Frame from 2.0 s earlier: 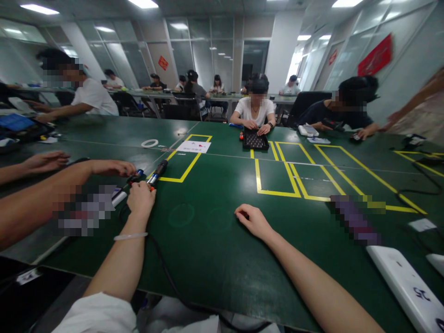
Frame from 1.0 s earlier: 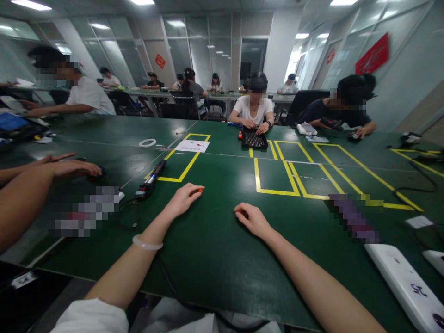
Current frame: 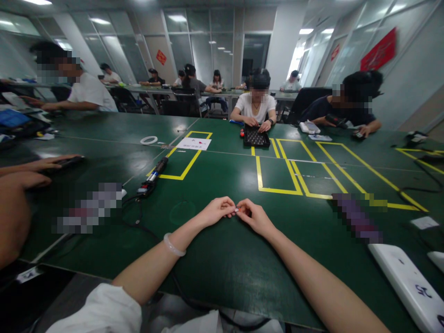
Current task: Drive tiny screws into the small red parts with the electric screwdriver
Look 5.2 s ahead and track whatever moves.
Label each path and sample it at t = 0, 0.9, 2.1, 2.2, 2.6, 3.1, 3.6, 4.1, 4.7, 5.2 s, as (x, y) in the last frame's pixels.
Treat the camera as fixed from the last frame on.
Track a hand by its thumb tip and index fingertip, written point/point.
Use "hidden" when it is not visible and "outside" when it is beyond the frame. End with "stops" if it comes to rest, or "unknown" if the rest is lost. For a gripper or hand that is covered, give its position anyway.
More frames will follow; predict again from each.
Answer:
black and blue corded electric screwdriver: (153, 177) (153, 177) (164, 175) (173, 175) (219, 183) (239, 197) (240, 197) (240, 197) (239, 190) (180, 175)
left hand: (237, 209)/(235, 209) (237, 212)/(237, 208) (172, 187)/(162, 184) (179, 188)/(171, 184) (217, 200)/(214, 186) (233, 216)/(237, 197) (236, 218)/(238, 197) (235, 217)/(238, 196) (231, 208)/(236, 192) (180, 187)/(177, 175)

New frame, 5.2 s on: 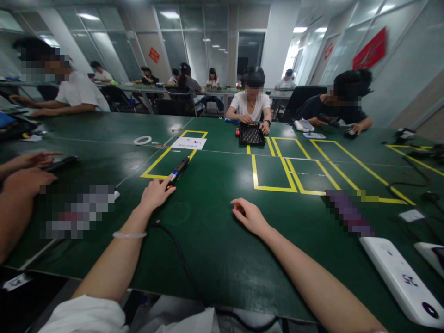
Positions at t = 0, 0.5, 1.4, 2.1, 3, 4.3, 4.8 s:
black and blue corded electric screwdriver: (174, 175) (152, 175) stops
left hand: (174, 187)/(172, 176) (154, 187)/(145, 181) (231, 210)/(235, 199) (232, 211)/(230, 209) (230, 213)/(230, 206) (182, 184)/(177, 177) (162, 191)/(153, 185)

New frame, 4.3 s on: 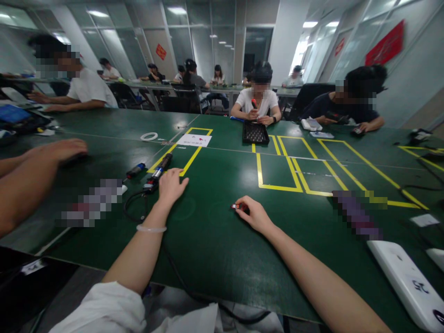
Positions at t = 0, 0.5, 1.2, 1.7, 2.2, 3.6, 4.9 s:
black and blue corded electric screwdriver: (158, 172) (161, 172) (227, 184) (239, 192) (240, 192) (167, 171) (153, 171)
small red part: (235, 206) (235, 207) (235, 208) (234, 209) hidden hidden (189, 175)
left hand: (188, 180)/(183, 172) (168, 186)/(159, 180) (221, 201)/(222, 186) (230, 211)/(236, 193) (233, 214)/(236, 193) (167, 182)/(162, 175) (191, 178)/(191, 177)

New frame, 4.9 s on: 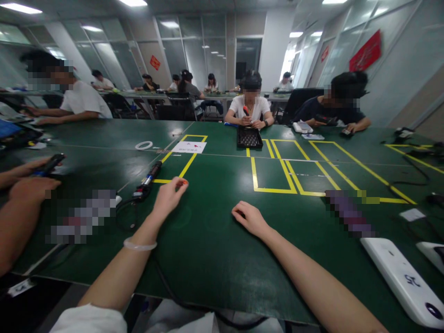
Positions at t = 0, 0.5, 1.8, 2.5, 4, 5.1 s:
black and blue corded electric screwdriver: (148, 180) (148, 180) (148, 180) (148, 180) (196, 180) (236, 197)
small red part: (185, 183) (231, 211) (233, 210) (233, 211) (231, 212) (236, 212)
left hand: (186, 186)/(186, 184) (232, 213)/(234, 206) (232, 214)/(232, 212) (180, 184)/(176, 177) (196, 195)/(193, 184) (229, 217)/(234, 197)

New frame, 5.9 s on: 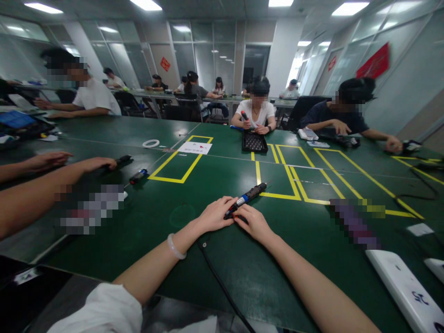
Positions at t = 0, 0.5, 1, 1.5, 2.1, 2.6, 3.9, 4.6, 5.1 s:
black and blue corded electric screwdriver: (242, 201) (243, 200) (244, 200) (244, 199) (220, 189) (172, 176) (165, 177) stops
small red part: hidden hidden hidden hidden hidden hidden (224, 196) (238, 202) (239, 206)
left hand: (233, 220)/(239, 199) (234, 220)/(239, 199) (236, 217)/(240, 200) (236, 216)/(240, 200) (214, 203)/(215, 188) (171, 188)/(166, 179) (224, 198)/(228, 195) (238, 206)/(238, 202) (238, 211)/(238, 205)
right hand: (236, 219)/(234, 218) (236, 217)/(234, 216) (236, 215)/(235, 217) (238, 214)/(236, 216) (242, 212)/(238, 208) (244, 211)/(240, 208) (243, 211)/(241, 208) (239, 207)/(238, 203) (241, 206)/(241, 204)

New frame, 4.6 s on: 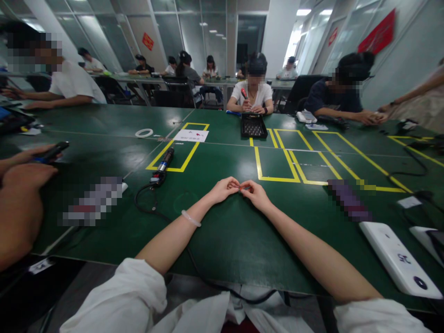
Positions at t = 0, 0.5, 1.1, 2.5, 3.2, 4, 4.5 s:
black and blue corded electric screwdriver: (163, 166) (163, 166) (163, 166) (163, 166) (163, 166) (193, 167) (239, 177)
left hand: (240, 190)/(240, 186) (241, 195)/(240, 189) (241, 193)/(241, 189) (244, 192)/(244, 188) (199, 170)/(195, 163) (197, 183)/(189, 177) (235, 196)/(233, 182)

